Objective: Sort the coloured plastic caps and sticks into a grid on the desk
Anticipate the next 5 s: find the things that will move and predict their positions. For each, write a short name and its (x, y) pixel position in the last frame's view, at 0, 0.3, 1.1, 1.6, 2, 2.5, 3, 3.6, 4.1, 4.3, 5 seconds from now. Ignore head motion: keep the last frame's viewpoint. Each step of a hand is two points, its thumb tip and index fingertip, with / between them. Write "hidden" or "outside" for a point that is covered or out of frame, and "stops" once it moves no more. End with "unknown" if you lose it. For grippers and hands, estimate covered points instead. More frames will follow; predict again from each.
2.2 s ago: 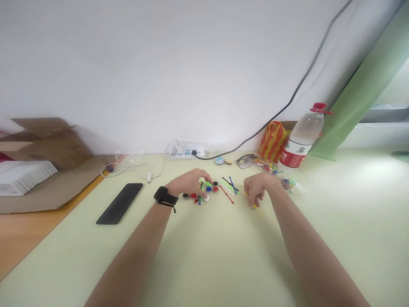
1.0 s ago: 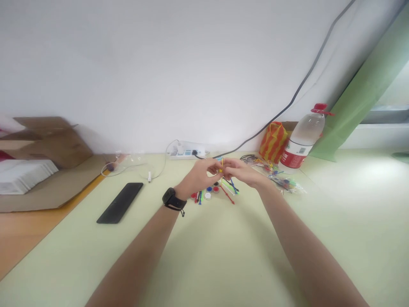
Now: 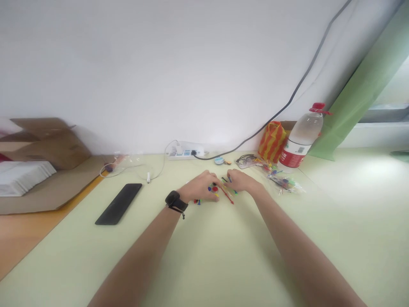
yellow plastic stick: (229, 189) (230, 191) (230, 195) (223, 198) (217, 197) (215, 197) (214, 197) hidden hidden hidden hidden
red plastic stick: (228, 196) (228, 196) (228, 196) (219, 197) (214, 196) stops
blue plastic stick: (232, 188) (233, 190) (234, 196) (227, 199) (220, 198) (219, 198) stops
green plastic stick: (231, 191) (233, 192) (232, 197) (225, 199) (219, 198) stops
clear plastic bag: (271, 171) (271, 171) (271, 171) (271, 171) (271, 171) (271, 171) (266, 169) (253, 177) (249, 179) (247, 180) (244, 175)
left hand: (218, 200)/(224, 192) (225, 197)/(231, 195) (223, 193)/(226, 193) (203, 178)/(203, 175) (193, 181)/(192, 179) (194, 180)/(192, 174) (209, 173)/(211, 171) (219, 181)/(215, 190) (215, 180)/(217, 184) (215, 182)/(216, 184) (221, 182)/(223, 177)
right hand: (225, 185)/(228, 180) (228, 188)/(227, 182) (230, 194)/(228, 189) (222, 193)/(221, 188) (219, 190)/(218, 187) (217, 190)/(214, 188) (264, 168)/(262, 165) (259, 171)/(259, 171) (255, 174)/(256, 174) (253, 174)/(256, 176) (247, 168)/(246, 163)

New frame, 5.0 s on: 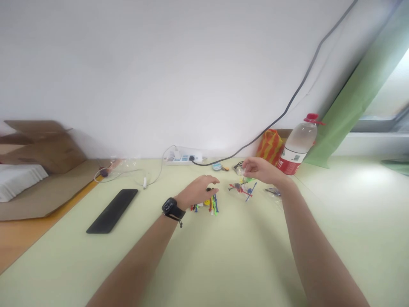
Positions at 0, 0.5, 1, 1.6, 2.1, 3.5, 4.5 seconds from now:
clear plastic bag: (243, 183) (248, 183) (256, 181) (256, 182) (256, 179) (238, 166) (220, 156)
blue plastic cap: (250, 191) hidden hidden (272, 202) (268, 204) stops
blue plastic stick: (251, 192) hidden hidden (273, 201) (268, 204) stops
left hand: (219, 190)/(221, 184) (250, 181)/(247, 179) (249, 175)/(248, 177) (252, 180)/(250, 182) (249, 176)/(242, 181) (227, 169)/(224, 174) (205, 147)/(206, 153)
right hand: (245, 175)/(244, 171) (248, 177)/(243, 172) (254, 172)/(255, 175) (264, 161)/(263, 160) (258, 159)/(257, 159) (248, 160)/(250, 160) (250, 155)/(246, 155)

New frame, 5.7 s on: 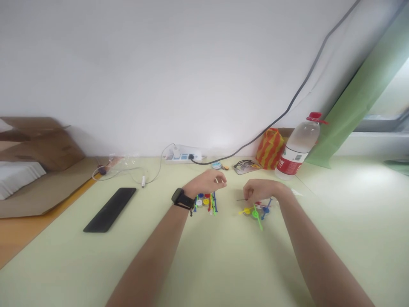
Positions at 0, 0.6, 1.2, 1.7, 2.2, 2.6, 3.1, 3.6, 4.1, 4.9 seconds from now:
black plastic cap: hidden (250, 204) (232, 180) (227, 194) (223, 192) stops
black plastic stick: (245, 200) (249, 203) (233, 180) (239, 194) stops
red plastic cap: hidden hidden hidden hidden (268, 207) (265, 198) (263, 189) (233, 173) (232, 178) (229, 192)
red plastic stick: hidden hidden hidden (252, 203) (252, 203) (276, 213) (264, 190) (236, 174) (236, 179) (255, 201)
left hand: (228, 186)/(226, 186) (226, 185)/(224, 185) (235, 183)/(233, 180) (229, 200)/(230, 196) (225, 195)/(225, 191) (225, 191)/(223, 188) (227, 184)/(226, 184) (235, 178)/(235, 175) (233, 184)/(237, 180) (230, 195)/(231, 195)
right hand: (251, 207)/(249, 203) (254, 206)/(251, 206) (233, 182)/(233, 181) (241, 196)/(238, 192) (268, 202)/(262, 200) (273, 209)/(270, 207) (266, 193)/(262, 190) (234, 177)/(234, 174) (235, 182)/(234, 180) (253, 196)/(251, 194)

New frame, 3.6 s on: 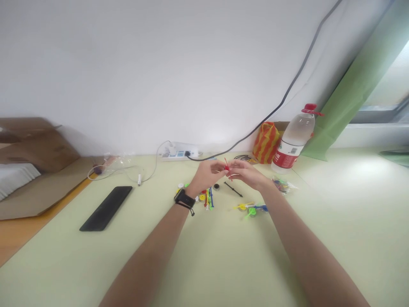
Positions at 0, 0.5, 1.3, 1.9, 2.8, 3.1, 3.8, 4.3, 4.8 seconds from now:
red plastic cap: (227, 168) (226, 173) (224, 187) stops
red plastic stick: (228, 168) (228, 173) (239, 191) stops
yellow plastic cap: (242, 207) (242, 207) (242, 207) (239, 198) (226, 173) (224, 176) (220, 199) (217, 196) (216, 195)
yellow plastic stick: (240, 207) (240, 207) (240, 207) (240, 198) (227, 170) (229, 171) (238, 189) stops
green plastic cap: (252, 211) (252, 211) (252, 211) (252, 211) (252, 211) (252, 211) (252, 212) (252, 209) (249, 203)
green plastic stick: (249, 213) (249, 213) (249, 213) (249, 213) (249, 213) (249, 213) (248, 215) (251, 209) (251, 205)
left hand: (229, 173)/(229, 170) (227, 179)/(231, 175) (225, 190)/(226, 191) (223, 187)/(223, 183) (227, 178)/(227, 175) (228, 184)/(228, 184) (222, 198)/(222, 189) (220, 194)/(220, 188) (220, 193)/(222, 186)
right hand: (228, 172)/(228, 169) (229, 177)/(228, 175) (248, 191)/(246, 188) (245, 200)/(242, 199) (229, 176)/(228, 174) (232, 175)/(229, 177) (255, 214)/(249, 207) (251, 210)/(249, 206) (249, 201)/(249, 201)

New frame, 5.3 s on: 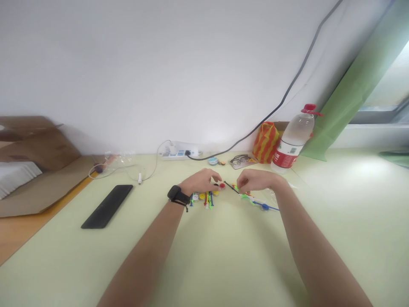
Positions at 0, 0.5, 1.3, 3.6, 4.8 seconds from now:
green plastic cap: (245, 196) (226, 173) hidden (224, 193) (224, 193)
green plastic stick: (243, 194) (228, 171) (234, 183) (233, 191) (233, 191)
white plastic cap: (252, 199) (252, 199) (252, 199) hidden (237, 177)
white plastic stick: (252, 198) (252, 198) (252, 198) (251, 179) (235, 175)
left hand: (222, 190)/(222, 183) (230, 173)/(229, 168) (232, 200)/(231, 197) unknown
right hand: (243, 195)/(246, 195) (225, 171)/(227, 171) (234, 185)/(230, 180) (256, 185)/(256, 185) (239, 179)/(241, 178)

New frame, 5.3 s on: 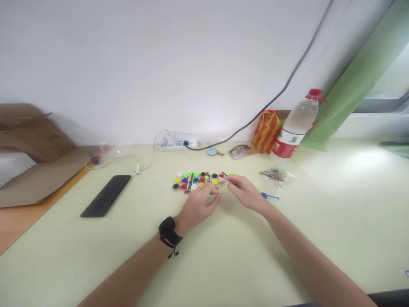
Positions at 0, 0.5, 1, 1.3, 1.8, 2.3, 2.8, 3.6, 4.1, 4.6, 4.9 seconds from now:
white plastic cap: (222, 185) (218, 191) hidden hidden hidden (215, 187) (216, 189) (214, 188) (214, 188) (214, 188) hidden
white plastic stick: (224, 181) (236, 178) (239, 183) (239, 183) (234, 181) (231, 179) hidden hidden hidden hidden hidden
blue plastic cap: (263, 195) (263, 194) (264, 193) (251, 185) (225, 198) (223, 196) (223, 192) (224, 189) (224, 189) (223, 190) (221, 189)
blue plastic stick: (270, 196) (267, 195) (265, 194) (252, 185) (222, 191) (230, 179) (229, 182) (225, 182) stops
left hand: (218, 195)/(219, 199) (222, 198)/(221, 198) (217, 198)/(220, 193) (218, 199)/(222, 187) (222, 205)/(227, 200) (227, 206)/(231, 207) (228, 209)/(232, 196) (228, 211)/(232, 198) (228, 210)/(232, 197) (227, 209)/(231, 198) (216, 198)/(220, 186)
right hand: (228, 187)/(222, 188) (239, 179)/(233, 175) (264, 198)/(266, 198) (249, 185)/(251, 187) (228, 197)/(224, 197) (233, 183)/(227, 177) (234, 183)/(229, 180) (230, 187)/(222, 183) (230, 186)/(223, 184) (229, 186)/(222, 183) (226, 186)/(222, 188)

